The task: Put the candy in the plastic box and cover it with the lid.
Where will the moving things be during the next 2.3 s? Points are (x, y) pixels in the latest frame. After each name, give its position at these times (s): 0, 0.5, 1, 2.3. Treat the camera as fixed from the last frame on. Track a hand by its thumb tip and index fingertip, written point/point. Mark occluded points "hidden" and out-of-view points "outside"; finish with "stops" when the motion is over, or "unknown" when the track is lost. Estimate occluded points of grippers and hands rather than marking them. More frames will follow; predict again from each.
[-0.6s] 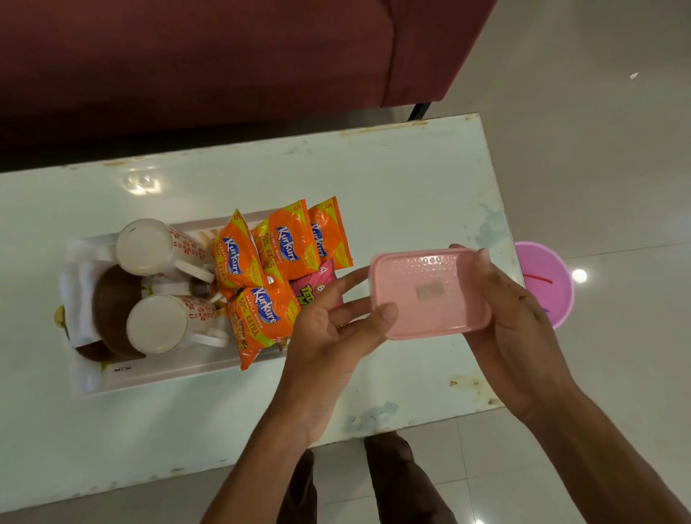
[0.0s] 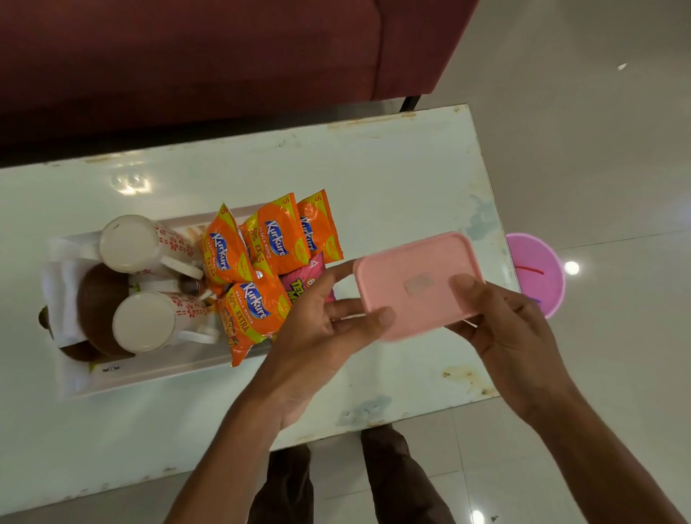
pink plastic box with lid: (419, 285) (417, 334) (421, 286) (376, 263)
left hand: (399, 315)/(373, 266) (401, 318)/(389, 294) (394, 260)/(399, 245) (373, 278)/(353, 237)
right hand: (462, 279)/(434, 281) (430, 327)/(410, 319) (434, 265)/(426, 258) (403, 283)/(398, 248)

